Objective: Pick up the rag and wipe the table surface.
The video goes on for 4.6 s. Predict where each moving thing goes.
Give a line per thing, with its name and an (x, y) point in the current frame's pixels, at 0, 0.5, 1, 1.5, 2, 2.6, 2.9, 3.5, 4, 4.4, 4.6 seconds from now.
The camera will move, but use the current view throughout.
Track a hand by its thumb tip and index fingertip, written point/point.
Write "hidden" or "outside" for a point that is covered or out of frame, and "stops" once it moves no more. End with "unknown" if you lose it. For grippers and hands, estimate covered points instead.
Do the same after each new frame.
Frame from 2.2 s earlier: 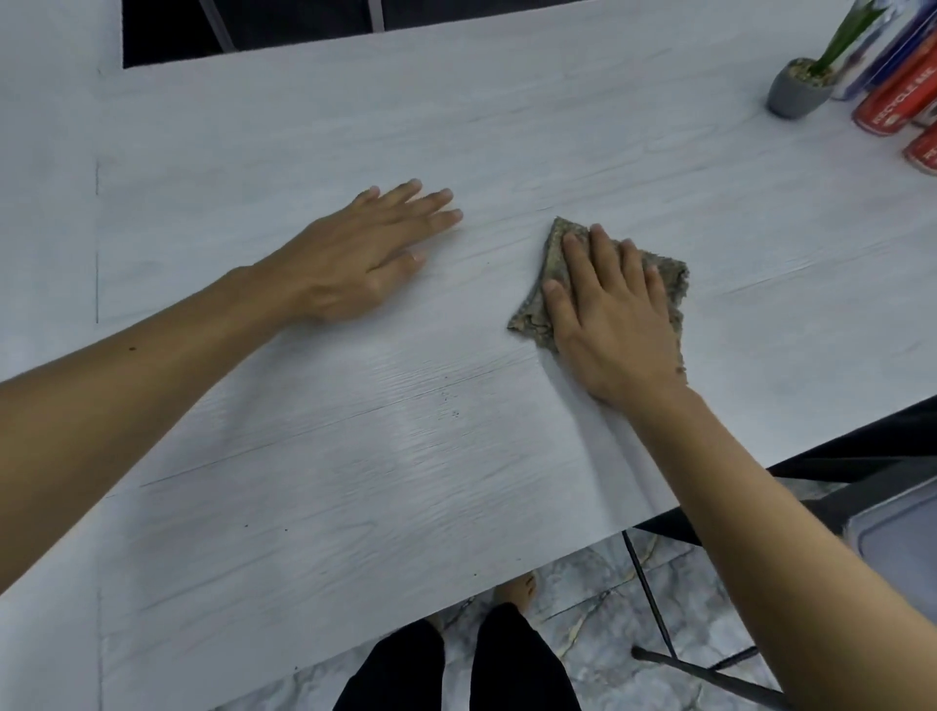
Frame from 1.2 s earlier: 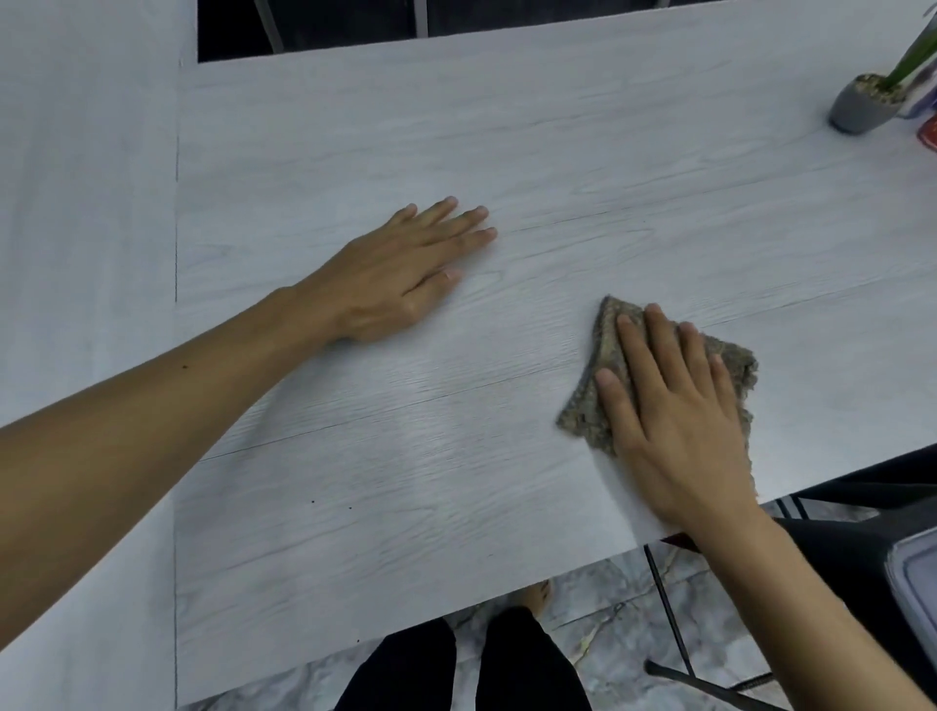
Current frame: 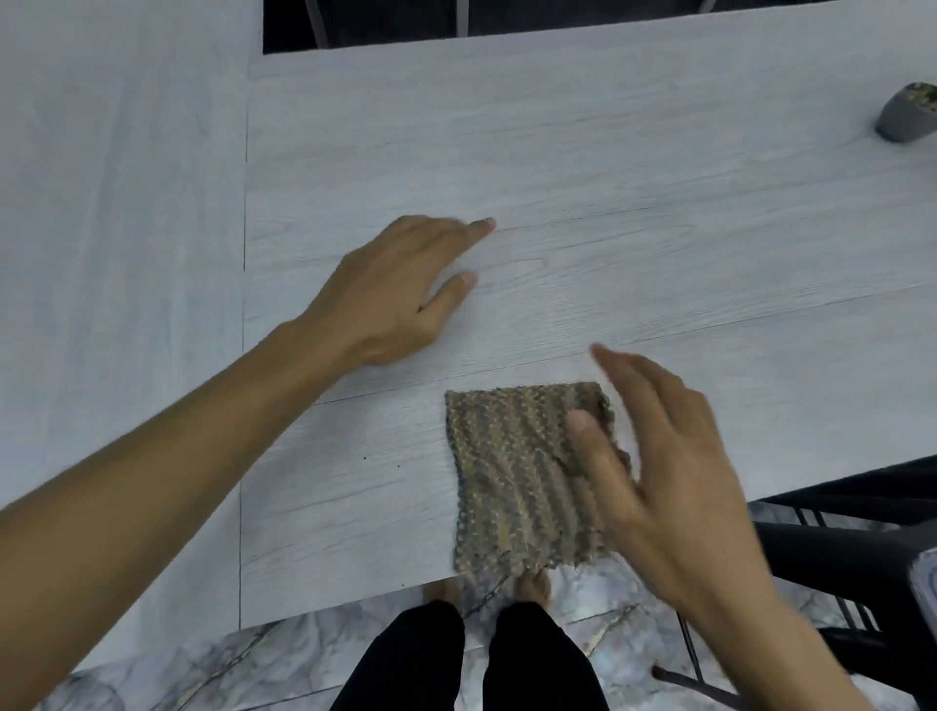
brown and grey striped rag: (533, 476) (550, 485) (548, 495) (572, 577) (768, 706) outside outside outside outside outside outside
left hand: (466, 273)/(481, 218) (506, 483)/(512, 438) (501, 492)/(496, 465) (515, 599)/(509, 568) outside/(694, 647) outside outside outside outside outside outside
right hand: (586, 417)/(598, 344) (588, 477)/(575, 393) (600, 463)/(576, 446) (631, 550)/(616, 528) (828, 685)/(829, 648) outside outside outside outside outside outside

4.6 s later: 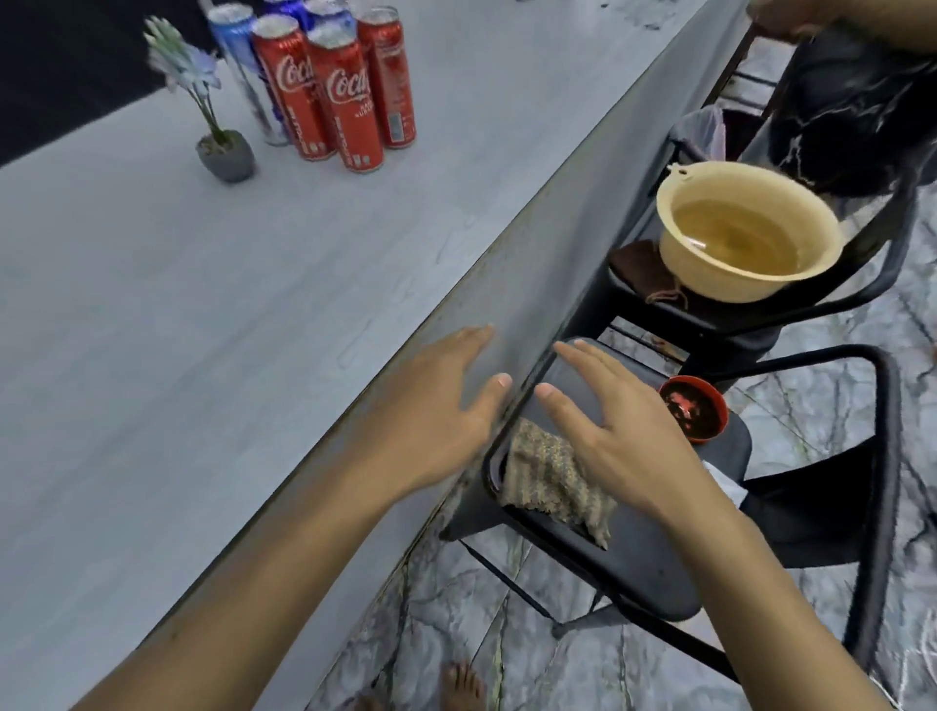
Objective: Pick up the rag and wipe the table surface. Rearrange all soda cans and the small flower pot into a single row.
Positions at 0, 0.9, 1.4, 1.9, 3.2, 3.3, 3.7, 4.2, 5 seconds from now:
red Coca-Cola can: (347, 100) (347, 100) (347, 100) (355, 114) outside outside outside outside outside
red Coca-Cola can: (389, 79) (389, 79) (389, 79) (393, 80) outside outside outside outside outside
left hand: (509, 372)/(496, 317) (361, 66)/(316, 54) (369, 70)/(308, 68) (377, 96)/(325, 77) outside outside outside outside outside
right hand: (542, 387)/(556, 337) (408, 80)/(423, 61) (399, 71)/(411, 29) (388, 91)/(388, 51) outside outside outside outside outside

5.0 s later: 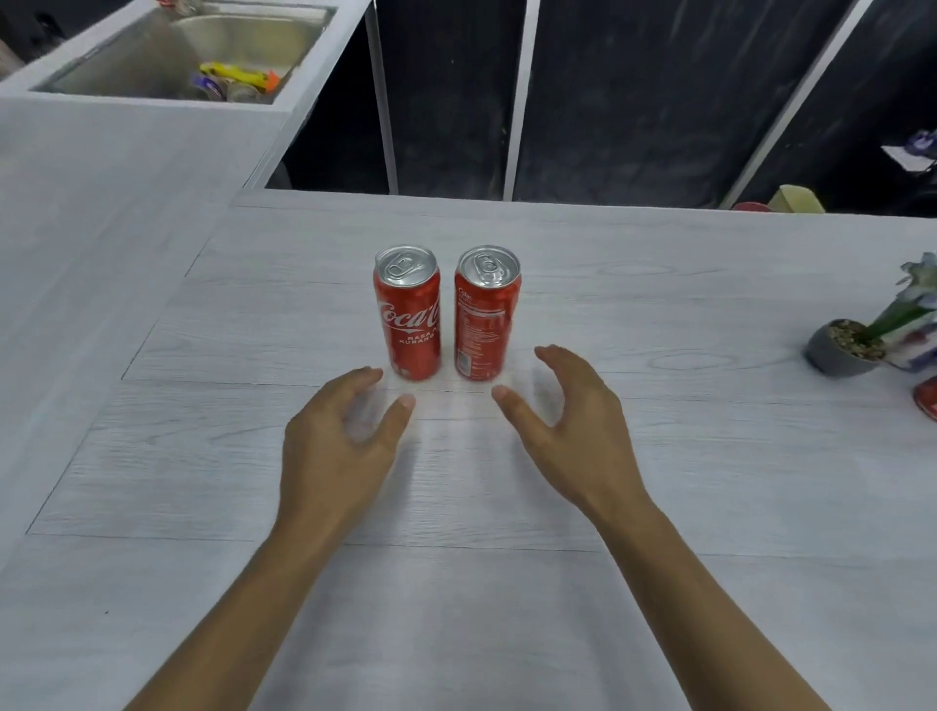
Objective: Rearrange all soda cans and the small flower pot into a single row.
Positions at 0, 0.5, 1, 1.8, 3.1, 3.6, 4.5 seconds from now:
red Coca-Cola can: (927, 397) (927, 397) (927, 397) outside (760, 381) (592, 308) (560, 310)
blue and white Revive can: outside outside outside outside (871, 419) (681, 328) (635, 317)
left hand: (411, 397)/(384, 366) (618, 479)/(586, 409) outside/(908, 408) outside (832, 442)/(772, 362) (640, 349)/(584, 291) (597, 335)/(532, 295)
right hand: (499, 387)/(540, 342) (678, 485)/(671, 418) outside outside (853, 464)/(913, 405) (663, 365)/(709, 314) (618, 340)/(662, 302)

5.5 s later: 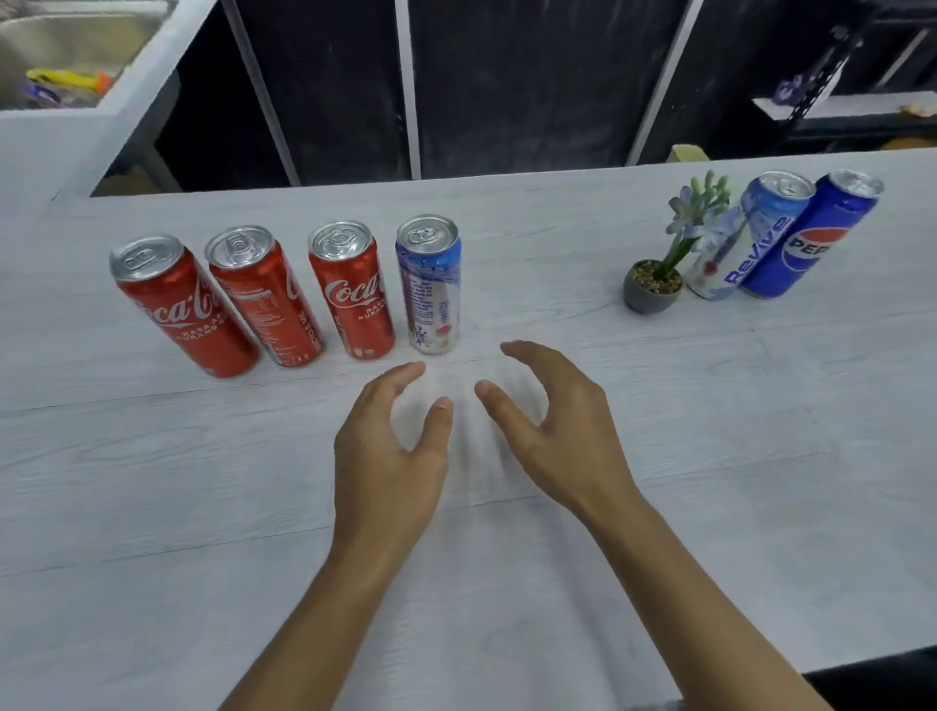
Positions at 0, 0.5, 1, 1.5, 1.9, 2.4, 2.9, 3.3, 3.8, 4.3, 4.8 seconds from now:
light blue Revive can: (748, 236) (748, 236) (748, 236) (748, 236) (753, 227) (782, 258) (715, 328) (565, 303) (521, 259) (512, 275) (511, 278)
dark blue Pepsi can: (813, 235) (813, 235) (813, 235) (813, 235) (808, 231) (852, 269) (799, 348) (659, 308) (593, 261) (584, 272) (581, 272)
left hand: (442, 394)/(423, 354) (643, 428)/(629, 375) (840, 330)/(790, 274) (802, 271)/(734, 222) (776, 257)/(724, 226) (799, 298)/(750, 253) (723, 383)/(696, 320) (587, 353)/(546, 293) (544, 294)/(491, 251) (538, 299)/(482, 264) (540, 316)/(476, 287)
right hand: (479, 381)/(502, 338) (708, 438)/(705, 393) (887, 322)/(891, 299) (812, 260)/(849, 228) (787, 262)/(826, 223) (821, 298)/(871, 258) (760, 391)/(806, 340) (631, 354)/(673, 290) (568, 299)/(609, 247) (559, 307)/(598, 257) (561, 309)/(609, 264)

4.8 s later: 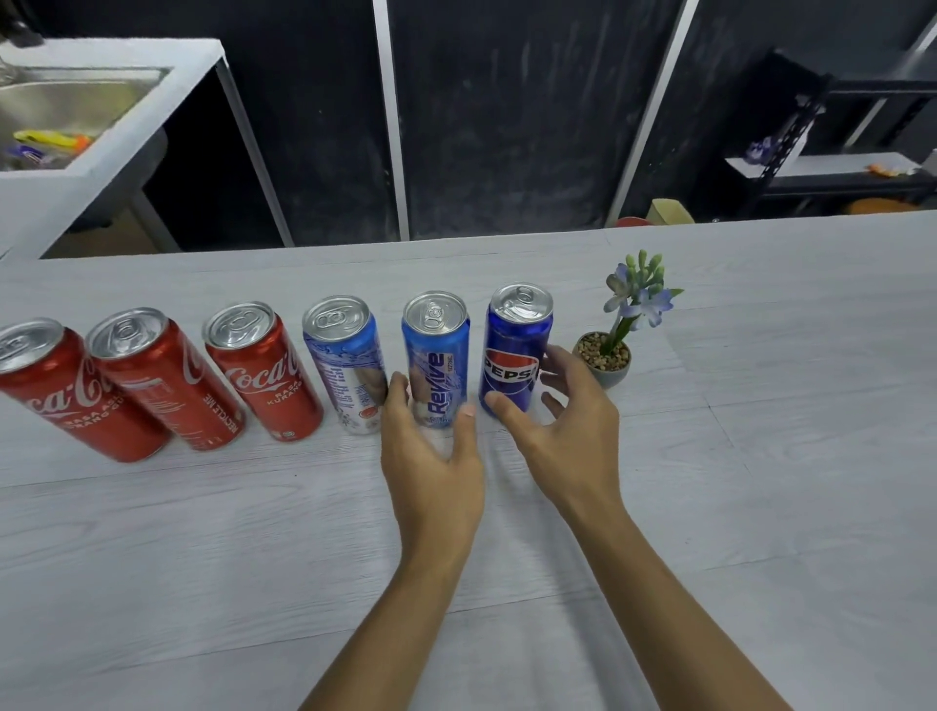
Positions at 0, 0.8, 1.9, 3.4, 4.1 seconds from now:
small grey flower pot with blue flowers: (602, 359) (602, 359) (606, 361) (315, 488) (303, 485)
left hand: (467, 400)/(402, 367) (616, 486)/(591, 428) (631, 541)/(608, 448) (249, 658)/(246, 532) (253, 652)/(250, 536)
right hand: (491, 393)/(546, 342) (619, 449)/(647, 392) (591, 377)/(615, 334) (282, 526)/(331, 454) (269, 522)/(315, 456)

